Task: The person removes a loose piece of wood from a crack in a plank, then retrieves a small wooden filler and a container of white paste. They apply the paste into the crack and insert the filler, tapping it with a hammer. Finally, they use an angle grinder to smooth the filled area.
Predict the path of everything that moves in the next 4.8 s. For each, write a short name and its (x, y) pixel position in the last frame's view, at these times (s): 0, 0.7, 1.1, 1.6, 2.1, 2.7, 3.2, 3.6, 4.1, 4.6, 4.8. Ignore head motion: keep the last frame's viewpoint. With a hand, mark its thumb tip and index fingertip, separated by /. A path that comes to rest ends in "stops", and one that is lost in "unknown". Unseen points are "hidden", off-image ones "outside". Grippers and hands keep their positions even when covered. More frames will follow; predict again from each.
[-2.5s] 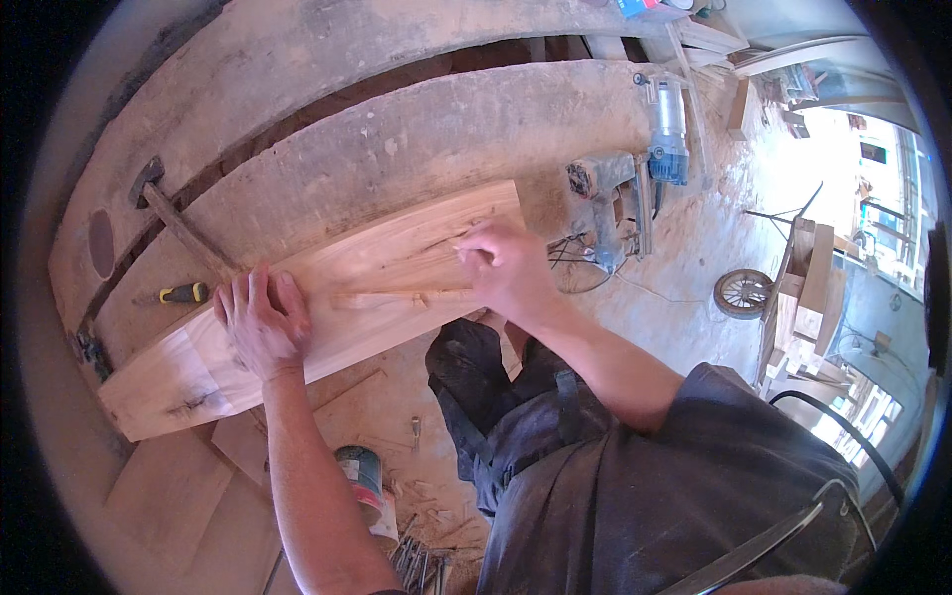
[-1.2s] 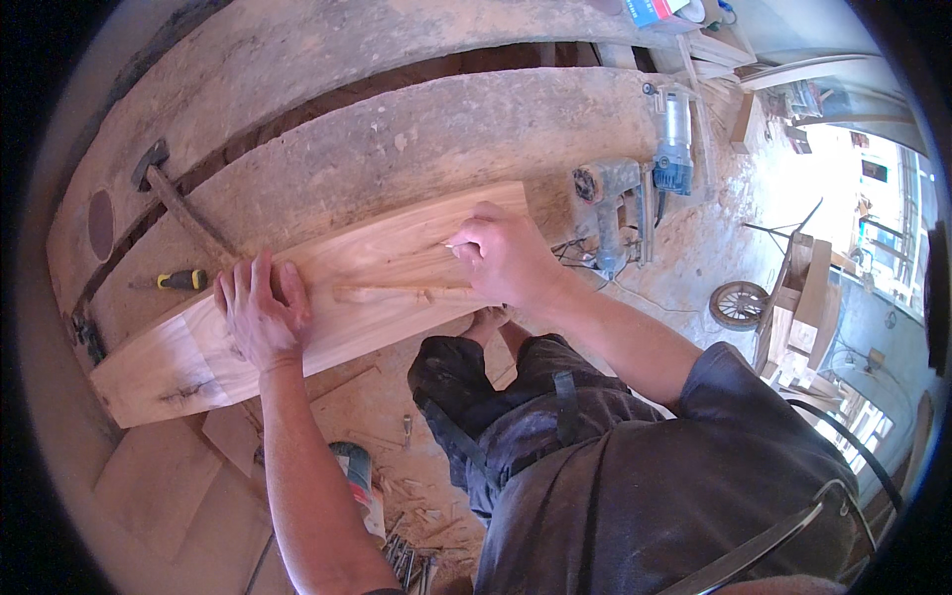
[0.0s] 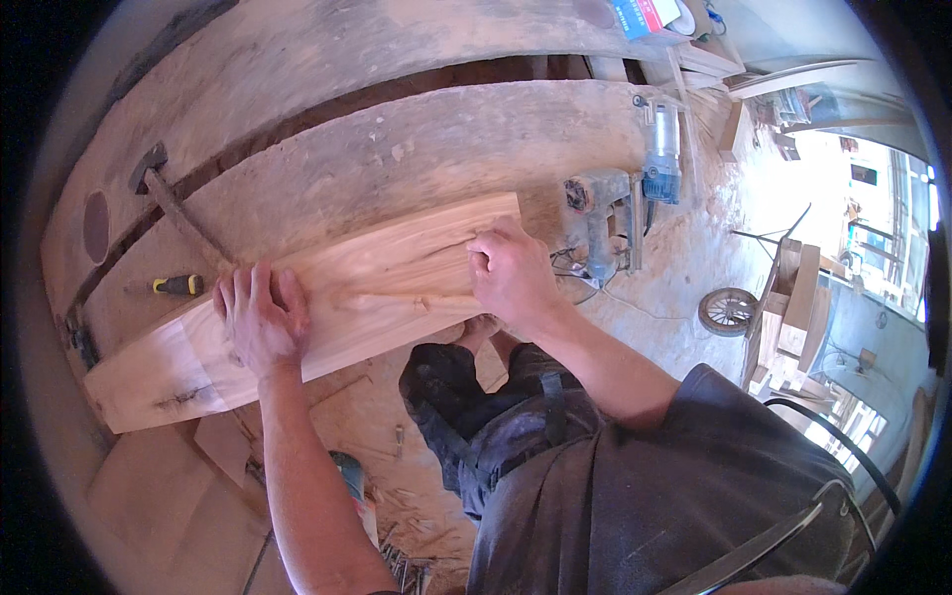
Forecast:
small wooden wedge: (474, 247) (480, 244) (468, 246) (468, 245) (480, 252) (481, 263) (480, 273) (481, 276) (476, 272) (475, 279) (483, 298)

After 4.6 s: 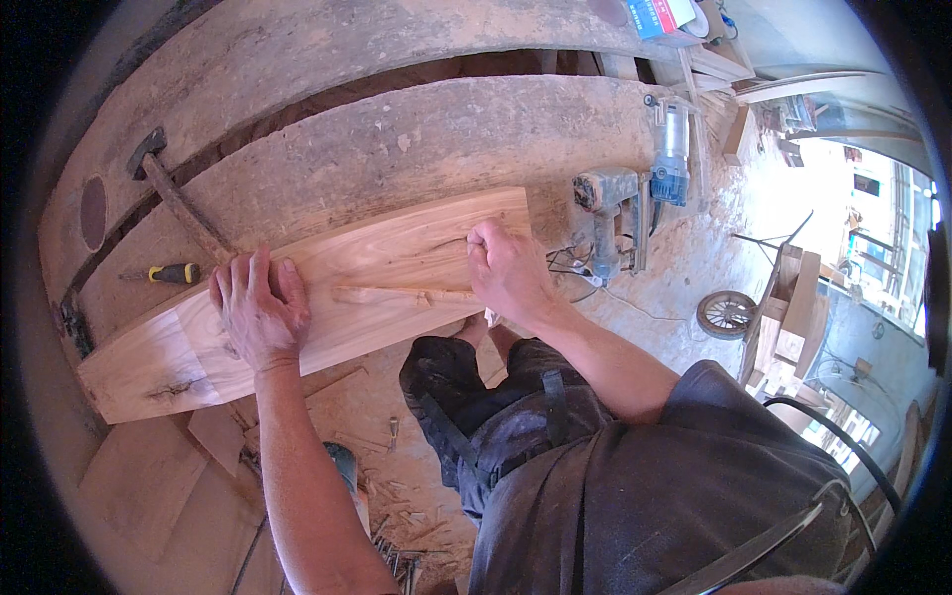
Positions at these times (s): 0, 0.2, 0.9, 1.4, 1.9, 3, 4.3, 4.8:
small wooden wedge: (480, 275) (488, 294) (498, 245) (485, 237) (457, 293) (472, 241) stops
left hand: (283, 264)/(263, 246) (283, 262)/(263, 244) (280, 265)/(263, 248) (277, 266)/(260, 249) (278, 269)/(260, 252) (280, 266)/(264, 249) (275, 268)/(259, 255) (432, 254)/(429, 224)
right hand: (478, 246)/(477, 240) (477, 261)/(484, 263) (505, 243)/(513, 232) (493, 241)/(498, 232) (446, 286)/(462, 287) (474, 244)/(482, 237) (501, 254)/(490, 241) (492, 261)/(497, 254)

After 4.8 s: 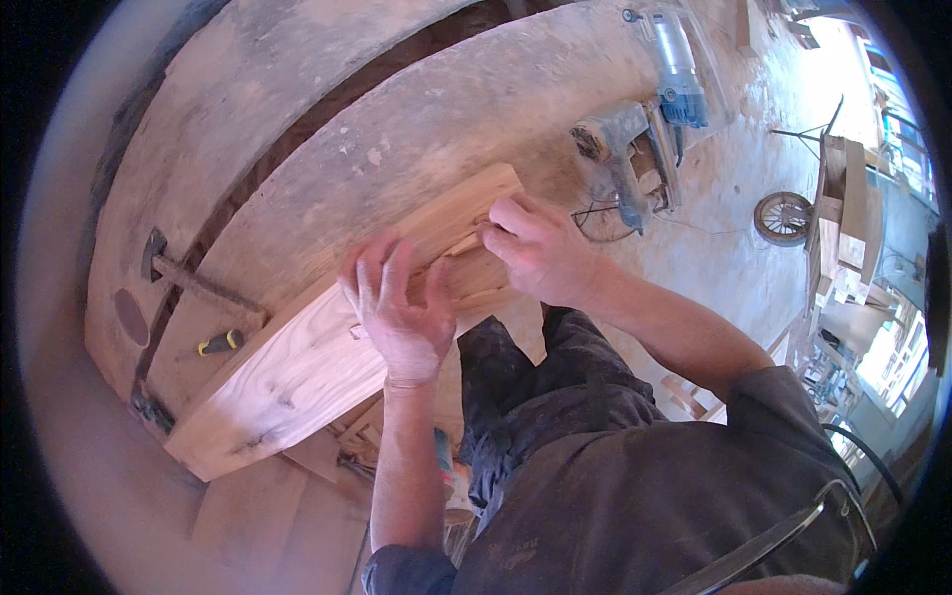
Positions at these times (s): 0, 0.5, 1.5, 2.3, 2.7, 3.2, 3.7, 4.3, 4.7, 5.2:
small wooden wedge: (467, 242) (481, 240) (483, 238) (523, 243) (515, 257) (501, 274) (494, 236) (473, 246) (481, 243) (475, 247)
long thin wood strip: (464, 305) (464, 305) (464, 305) (464, 305) (464, 305) (464, 305) (454, 285) (457, 309) (405, 345) (405, 345)
left hand: (434, 267)/(416, 244) (452, 281)/(462, 267) (456, 270)/(464, 255) (506, 255)/(518, 279) (510, 281)/(518, 306) (487, 298)/(488, 283) (445, 300)/(442, 285) (452, 334)/(452, 318) (501, 321)/(486, 290) (508, 321)/(484, 288)
right hand: (500, 254)/(503, 245) (510, 242)/(509, 228) (506, 241)/(506, 224) (537, 238)/(529, 243) (525, 253)/(523, 267) (515, 259)/(504, 262) (522, 227)/(516, 215) (501, 232)/(508, 226) (507, 229)/(515, 230) (498, 235)/(506, 237)

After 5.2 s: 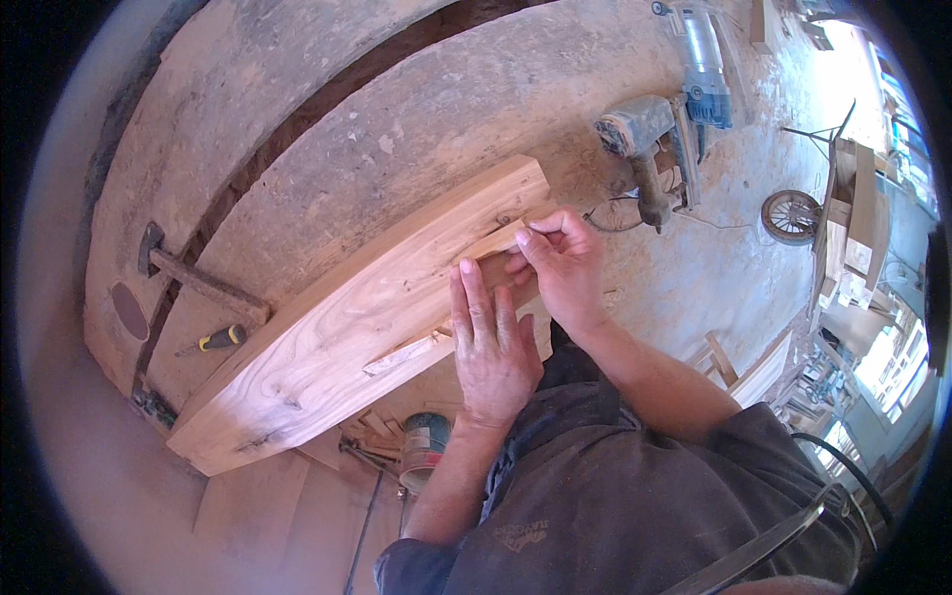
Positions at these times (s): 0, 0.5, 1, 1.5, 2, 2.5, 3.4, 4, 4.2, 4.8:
small wooden wedge: (492, 242) (495, 242) (507, 243) (520, 247) (535, 269) (585, 273) hidden hidden hidden hidden
wooden frame saw: hidden hidden hidden hidden hidden hidden (643, 126) (643, 126) (643, 126) (664, 178)
left hand: (524, 319)/(502, 286) (505, 295)/(491, 267) (493, 246)/(486, 254) (507, 252)/(501, 251) (528, 272)/(527, 272) (574, 278)/(560, 299) (690, 253)/(669, 269) (735, 87)/(716, 88) (723, 55)/(709, 56) (721, 72)/(713, 74)
right hand: (517, 231)/(525, 232) (516, 238)/(524, 235) (515, 251)/(523, 246) (528, 254)/(530, 242) (548, 265)/(544, 260) (603, 292)/(608, 256) (679, 287)/(675, 279) (646, 205)/(641, 199) (616, 163)/(622, 145) (648, 216)/(664, 188)

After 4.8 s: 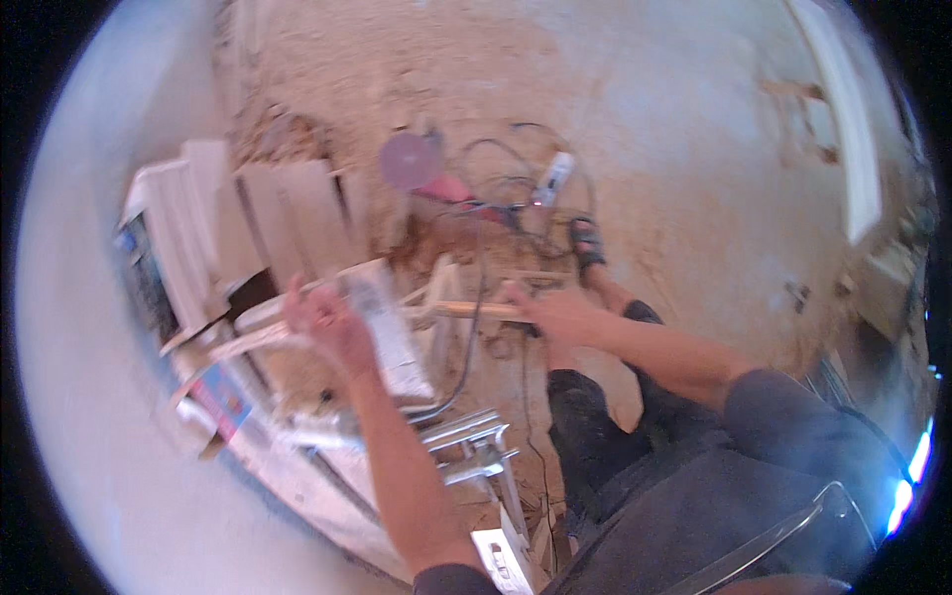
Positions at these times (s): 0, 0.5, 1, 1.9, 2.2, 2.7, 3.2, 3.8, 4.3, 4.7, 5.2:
wooden frame saw: (498, 290) (557, 266) (612, 190) (518, 73) (405, 153) (380, 201) (370, 199) (329, 198) (313, 210) (310, 207) (314, 227)
left hand: (326, 291)/(334, 296) (354, 277)/(362, 279) (355, 277)/(359, 279) (351, 279)/(353, 279) (352, 279)/(358, 281) (355, 284)/(360, 284) (354, 286)/(357, 288) (357, 280)/(356, 283) (349, 298)/(298, 305) (328, 294)/(293, 300) (325, 299)/(292, 301)
right hand: (540, 325)/(513, 285) (638, 298)/(611, 282) (708, 258)/(704, 232) (741, 267)/(735, 278) (642, 292)/(644, 296) (626, 308)/(632, 311) (587, 283)/(613, 287) (494, 266)/(534, 266) (489, 274)/(528, 258) (491, 267)/(527, 256) (503, 305)/(543, 296)

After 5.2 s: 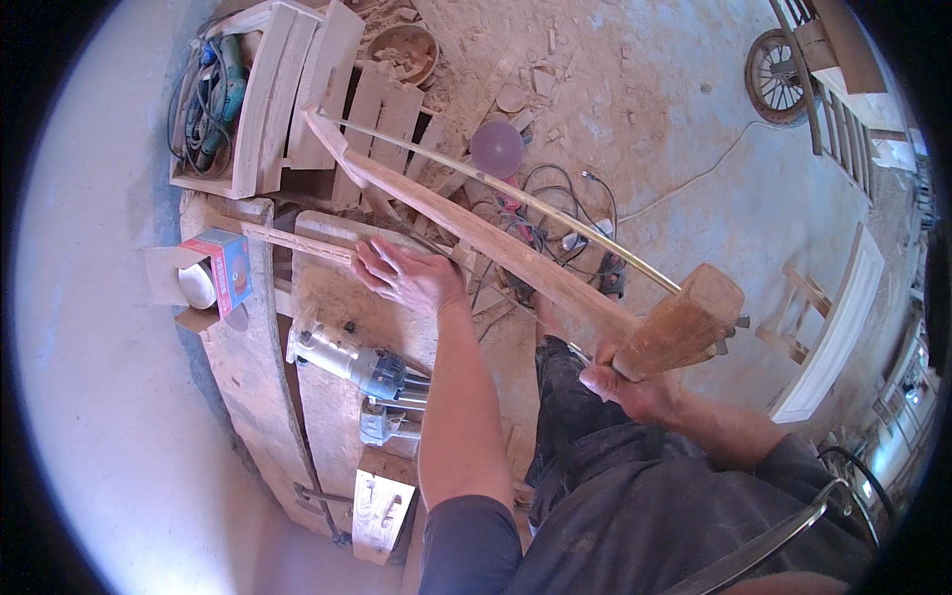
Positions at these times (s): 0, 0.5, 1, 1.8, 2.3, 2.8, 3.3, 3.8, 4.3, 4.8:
wooden frame saw: (488, 238) (495, 234) (466, 217) (494, 240) (438, 193) (489, 208) (505, 231) (442, 191) (437, 186) (456, 215)
right hand: (579, 373)/(600, 378) (590, 383)/(611, 378) (549, 335)/(565, 336) (583, 374)/(604, 377) (502, 316)/(518, 316) (566, 351)/(580, 363) (578, 370)/(595, 380) (500, 316)/(503, 305) (498, 314)/(515, 317) (531, 348)/(554, 357)

